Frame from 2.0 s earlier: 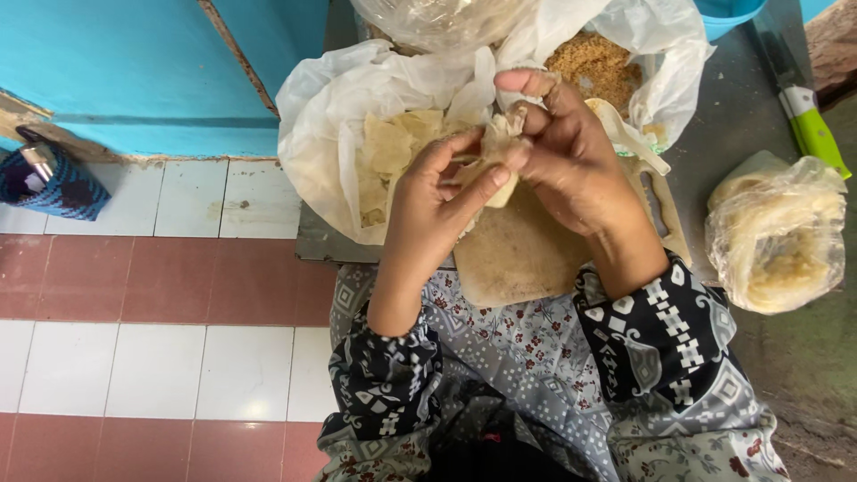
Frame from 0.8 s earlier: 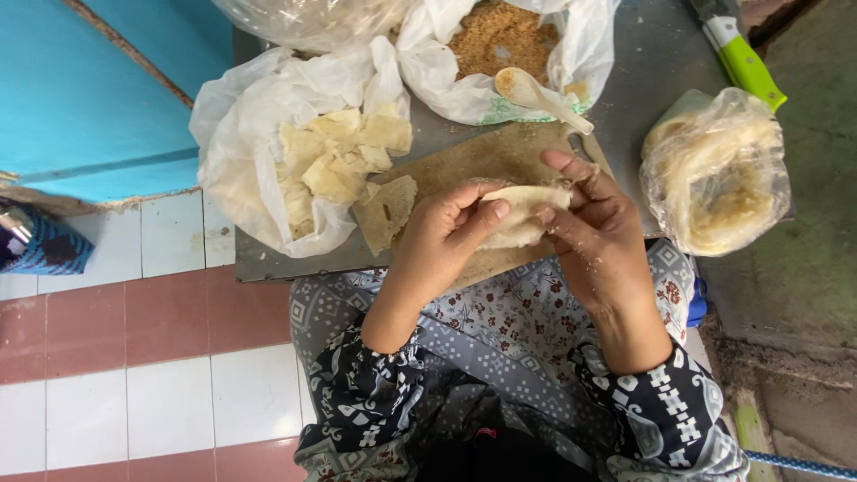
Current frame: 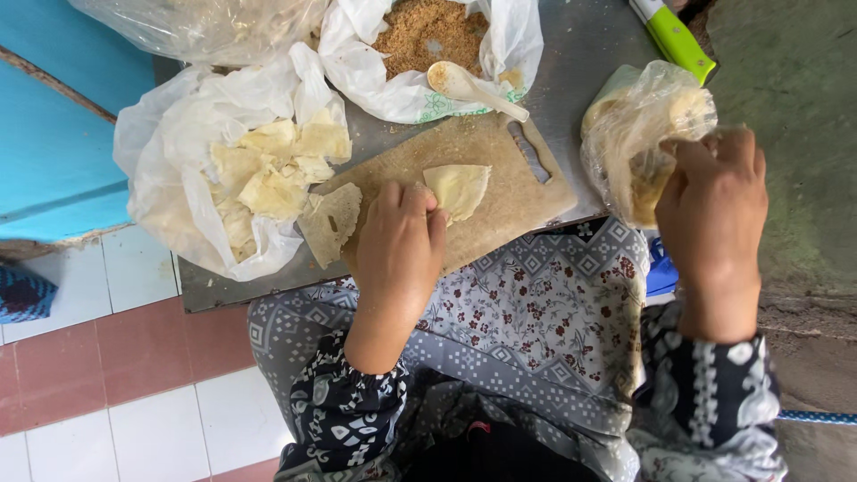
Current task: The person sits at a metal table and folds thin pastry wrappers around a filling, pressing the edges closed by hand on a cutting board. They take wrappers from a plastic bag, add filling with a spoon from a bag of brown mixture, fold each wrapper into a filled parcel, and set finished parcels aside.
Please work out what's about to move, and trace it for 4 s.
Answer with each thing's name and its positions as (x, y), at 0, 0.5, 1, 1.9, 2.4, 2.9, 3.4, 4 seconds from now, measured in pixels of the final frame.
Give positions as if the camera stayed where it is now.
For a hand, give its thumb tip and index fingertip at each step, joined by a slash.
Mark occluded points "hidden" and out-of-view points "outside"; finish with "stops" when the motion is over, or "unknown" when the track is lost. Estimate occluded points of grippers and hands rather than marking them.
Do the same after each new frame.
small white plastic spoon: (469, 87) (469, 87) (469, 87) (469, 87) (461, 65) (475, 24) (474, 131) (429, 210)
triangular pale pastry wrapper: (457, 190) (430, 201) (431, 201) (430, 199) (433, 194) stops
left hand: (444, 210)/(426, 209) (413, 217)/(399, 186) (407, 213)/(385, 185) (405, 209)/(391, 215) (404, 201)/(393, 205) (406, 205)/(401, 205) (404, 213)/(397, 222) (403, 211)/(396, 212)
right hand: (675, 167)/(661, 150) (666, 163)/(643, 137) (565, 178)/(536, 173) (488, 184)/(428, 158) (507, 66)/(505, 64) (525, 10)/(511, 14) (533, 111)/(524, 114) (488, 248)/(466, 228)

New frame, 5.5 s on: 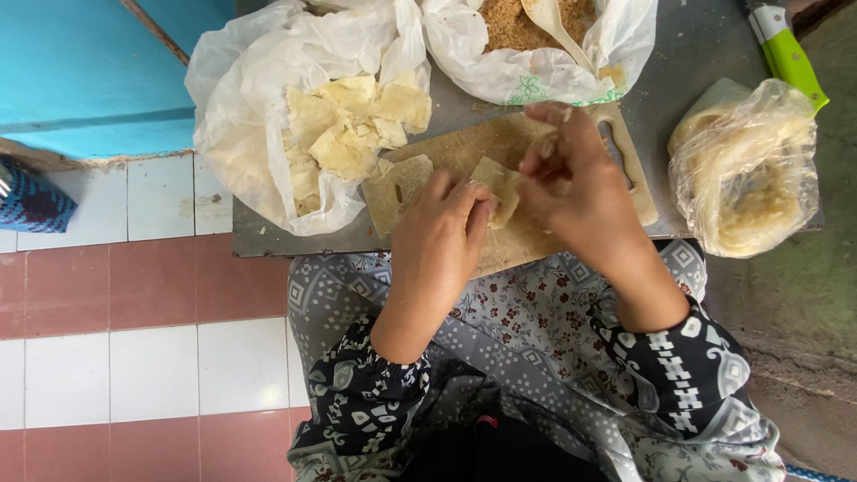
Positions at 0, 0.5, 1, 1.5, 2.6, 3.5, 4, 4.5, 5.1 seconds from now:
triangular pale pastry wrapper: (495, 191) (498, 192) (491, 187) (479, 188) (483, 180) (479, 174) stops
left hand: (487, 203)/(479, 195) (492, 200)/(483, 192) (484, 225)/(481, 201) (472, 214)/(471, 200) (477, 207)/(470, 189) (485, 200)/(476, 187) (481, 186)/(467, 182) (471, 210)/(474, 188) (478, 188)/(468, 158)
right hand: (527, 183)/(531, 117) (515, 192)/(510, 160) (520, 212)/(513, 191) (497, 205)/(501, 194) (490, 195)/(502, 187) (494, 187)/(494, 171) (493, 198)/(495, 168) (493, 193)/(499, 163) (493, 189)/(499, 160)

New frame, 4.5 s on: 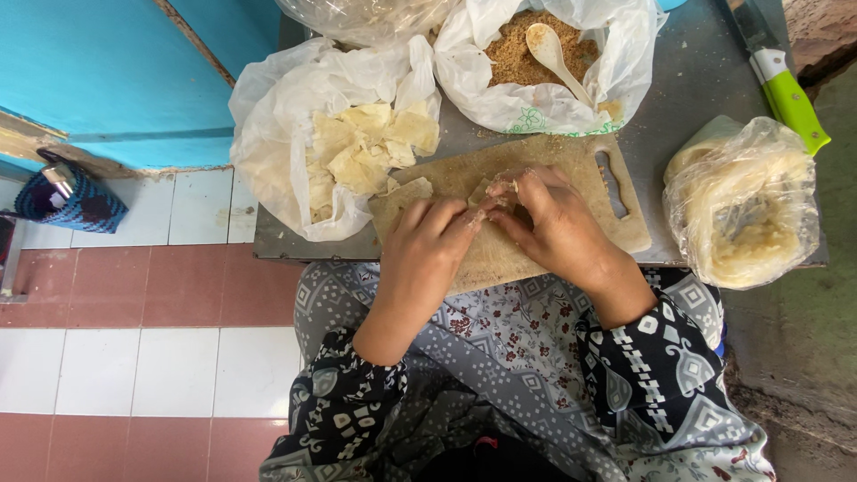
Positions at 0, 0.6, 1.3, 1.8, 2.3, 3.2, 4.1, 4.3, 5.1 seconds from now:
triangular pale pastry wrapper: (482, 201) (483, 198) (484, 192) (484, 194) (489, 181) hidden hidden hidden hidden
fan-shaped pale pastry wrapper: hidden hidden hidden hidden hidden hidden (439, 128) (484, 165) (510, 213)
left hand: (472, 234)/(475, 213) (478, 213)/(470, 184) (479, 202)/(476, 173) (476, 206)/(467, 192) (473, 210)/(469, 165) (175, 114)/(157, 98) (423, 143)/(412, 105) (461, 176)/(463, 141) (486, 216)/(475, 169)
right hand: (494, 218)/(499, 190) (494, 215)/(499, 187) (492, 210)/(495, 180) (492, 207)/(494, 178) (499, 199)/(494, 132) unknown

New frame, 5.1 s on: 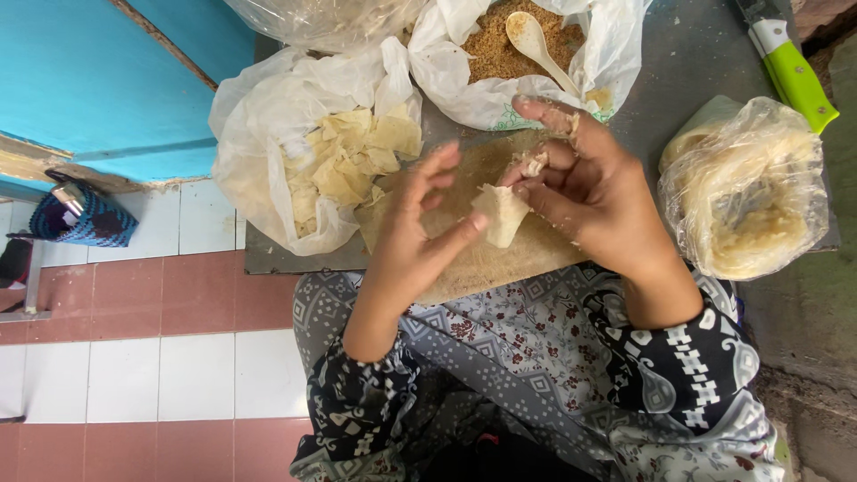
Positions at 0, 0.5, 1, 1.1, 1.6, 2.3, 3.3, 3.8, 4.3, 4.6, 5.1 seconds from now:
small white plastic spoon: (537, 50) (537, 50) (537, 50) (537, 50) (537, 50) (537, 50) (537, 50) (543, 37) (554, 45) (562, 44) (536, 194)
fan-shaped pale pastry wrapper: (501, 213) (482, 207) (477, 221) (477, 223) (476, 222) (491, 215) (485, 210) (493, 206) (492, 206) stops
left hand: (475, 217)/(463, 168) (444, 243)/(459, 235) (439, 227)/(425, 215) (441, 228)/(429, 222) (446, 231)/(431, 223) (453, 222)/(443, 218) (456, 213)/(445, 216) (459, 218)/(449, 218) (453, 217)/(448, 207) (451, 217)/(448, 207) (457, 226)/(445, 219)
right hand: (523, 195)/(522, 106) (519, 219)/(497, 177) (736, 179)/(723, 148) (818, 191)/(792, 164) (751, 228)/(711, 204) (648, 219)/(609, 214) (541, 203)/(494, 170) (572, 70)/(586, 38) (586, 32)/(589, 32) (617, 30)/(610, 34) (600, 182)/(593, 180)

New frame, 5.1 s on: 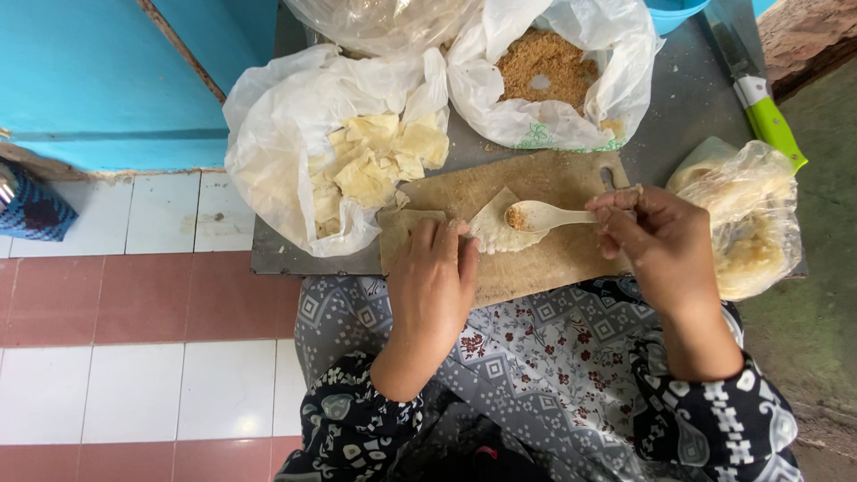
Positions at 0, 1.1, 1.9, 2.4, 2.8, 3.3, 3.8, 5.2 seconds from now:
small white plastic spoon: (546, 216) (542, 97) (543, 105) stops
fan-shaped pale pastry wrapper: (502, 226) (518, 223) (510, 217) (504, 219) (504, 219) (509, 212) (504, 210) (497, 209)
left hand: (473, 241)/(462, 233) (491, 238)/(495, 215) (493, 237)/(492, 226) (494, 235)/(491, 214) (489, 246)/(494, 231) (498, 230)/(491, 221) (497, 232)/(492, 219) (498, 211)/(500, 174)
right hand: (604, 209)/(597, 207) (563, 154)/(546, 108) (536, 223)/(541, 214) (521, 233)/(521, 217) (522, 252)/(519, 234) (516, 241)/(522, 229) (513, 227)/(517, 218) (513, 217)/(521, 194)

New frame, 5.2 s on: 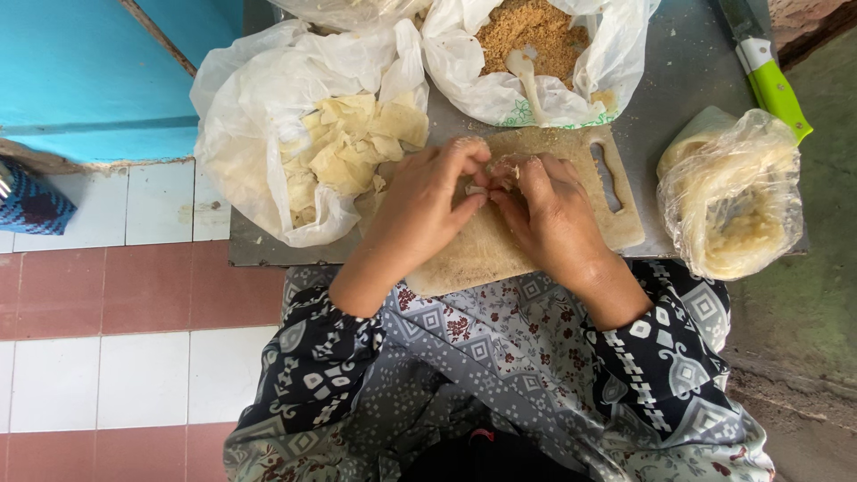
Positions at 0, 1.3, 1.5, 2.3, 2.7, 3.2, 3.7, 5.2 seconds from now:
fan-shaped pale pastry wrapper: (479, 189) (488, 159) (492, 154) hidden hidden hidden hidden hidden
thin whitish pastry wrapper: hidden hidden hidden hidden (350, 72) (445, 143) (494, 203) (488, 196)
left hand: (481, 192)/(480, 152) (388, 110)/(390, 84) (304, 80)/(301, 54) (273, 110)/(251, 84) (324, 139)/(317, 108) (417, 144)/(413, 107) (477, 179)/(475, 145) (472, 168)/(470, 124)
right hand: (497, 197)/(504, 172) (508, 181)/(505, 110) (503, 177)/(510, 91) outside (377, 67)/(362, 2) (475, 128)/(484, 68) (545, 198)/(562, 147) (492, 238)/(514, 190)

